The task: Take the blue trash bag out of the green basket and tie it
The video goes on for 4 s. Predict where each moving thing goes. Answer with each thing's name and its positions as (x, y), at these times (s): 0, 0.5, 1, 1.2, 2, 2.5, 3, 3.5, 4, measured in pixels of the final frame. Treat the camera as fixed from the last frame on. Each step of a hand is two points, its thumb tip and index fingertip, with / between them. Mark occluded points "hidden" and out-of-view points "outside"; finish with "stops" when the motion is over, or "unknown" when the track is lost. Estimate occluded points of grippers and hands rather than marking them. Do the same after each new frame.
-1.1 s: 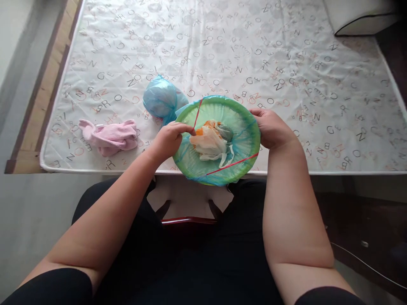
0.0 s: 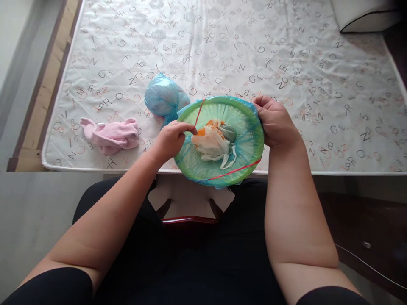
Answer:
blue trash bag with red drawstring: (219, 141) (220, 139) (217, 138) (215, 138) (218, 129) (216, 129) (216, 110) (221, 121) (232, 117)
green plastic basket: (219, 141) (220, 141) (219, 140) (218, 138) (224, 112) stops
left hand: (179, 135)/(196, 134) (182, 134)/(198, 130) (186, 116)/(193, 119) (179, 106)/(184, 104) (175, 108)/(174, 118) (145, 89)/(145, 109) (123, 83)/(148, 80) (152, 92)/(165, 91) (191, 104)/(200, 142)
right hand: (246, 102)/(253, 106) (242, 103)/(256, 95) (236, 112)/(237, 104) (241, 110)/(242, 104) (253, 104)/(260, 106) (258, 120)/(262, 115) (320, 76)/(339, 61) (289, 77)/(288, 63) (196, 121)/(189, 119)

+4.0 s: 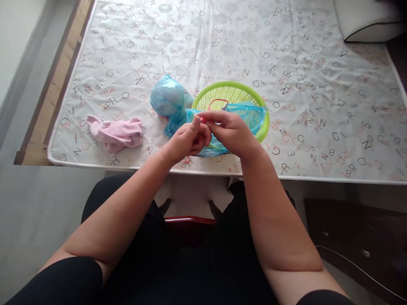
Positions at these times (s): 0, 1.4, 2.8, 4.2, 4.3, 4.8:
blue trash bag with red drawstring: (237, 120) (218, 135) (215, 140) (225, 129) stops
left hand: (199, 106)/(204, 143) (219, 126)/(212, 136) (204, 133)/(213, 107) (224, 145)/(220, 137) (224, 143)/(219, 137) (222, 147)/(227, 129)
right hand: (202, 123)/(195, 121) (225, 105)/(221, 119) (195, 126)/(203, 130) (307, 65)/(310, 65) (298, 73)/(306, 62) (289, 68)/(296, 64)

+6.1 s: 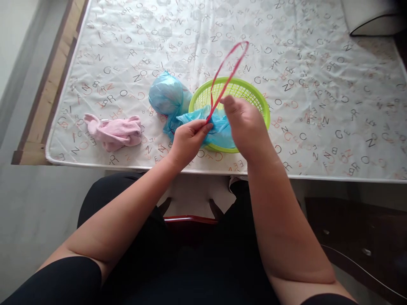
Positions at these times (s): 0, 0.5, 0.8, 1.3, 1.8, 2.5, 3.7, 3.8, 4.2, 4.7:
blue trash bag with red drawstring: (215, 129) (212, 131) (210, 128) (206, 136) (206, 137) (211, 135) (213, 130) stops
left hand: (216, 123)/(210, 134) (209, 121)/(209, 122) (200, 109)/(189, 113) (212, 120)/(210, 126) (208, 113)/(206, 126) (216, 123)/(213, 129) (206, 123)/(202, 126) (206, 124)/(203, 127) (211, 129)/(209, 131) (206, 121)/(201, 126)
right hand: (227, 97)/(215, 108) (244, 92)/(220, 97) (228, 99)/(214, 106) (203, 116)/(212, 125) (201, 122)/(210, 124) (215, 106)/(215, 116) (196, 132)/(208, 122) (196, 131)/(204, 125) (200, 126)/(202, 129) (216, 107)/(216, 109)

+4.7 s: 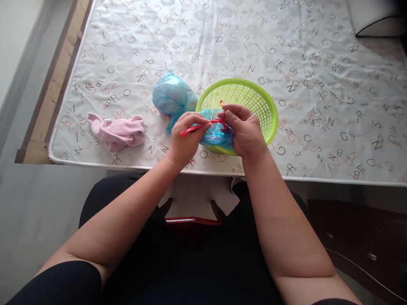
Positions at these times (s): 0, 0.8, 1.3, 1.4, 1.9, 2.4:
blue trash bag with red drawstring: (218, 132) (235, 120) (232, 120) (231, 120) (226, 125) (228, 128)
left hand: (212, 122)/(206, 126) (182, 102)/(173, 113) (171, 96)/(170, 107) (169, 100)/(168, 109) (177, 112)/(174, 110) (182, 98)/(189, 111)
right hand: (223, 107)/(222, 109) (287, 92)/(285, 96) (282, 94)/(280, 98) (279, 94)/(279, 98) (237, 121)/(251, 95) (230, 131)/(227, 130)

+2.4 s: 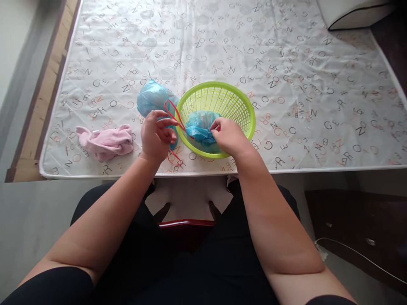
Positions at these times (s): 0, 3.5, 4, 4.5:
blue trash bag with red drawstring: (203, 130) (126, 125) stops
green plastic basket: (216, 119) (198, 120) (218, 135) (230, 145)
pink cloth: (107, 141) (107, 141) (208, 132) (222, 135)
left hand: (155, 106)/(166, 117) (185, 135)/(179, 112) (194, 151)/(197, 141) (205, 163)/(208, 144)
right hand: (211, 132)/(208, 131) (230, 110)/(230, 102) (203, 144)/(200, 145) (205, 152)/(204, 146)

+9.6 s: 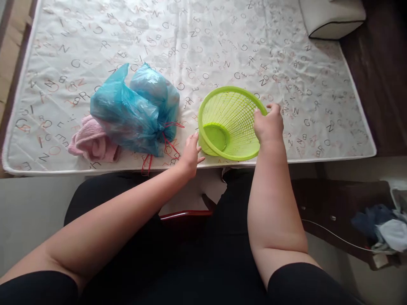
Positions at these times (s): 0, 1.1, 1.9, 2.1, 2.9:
blue trash bag with red drawstring: (124, 114) (124, 114) (124, 114) (124, 114) (113, 102)
green plastic basket: (232, 124) (205, 113) (206, 111) (207, 110) (217, 99)
left hand: (196, 130)/(198, 130) (182, 113)/(179, 110) (181, 120)/(180, 108) unknown
right hand: (257, 110)/(263, 105) (236, 97)/(231, 104) (231, 95)/(227, 102) (235, 95)/(230, 100) (244, 99)/(243, 97)

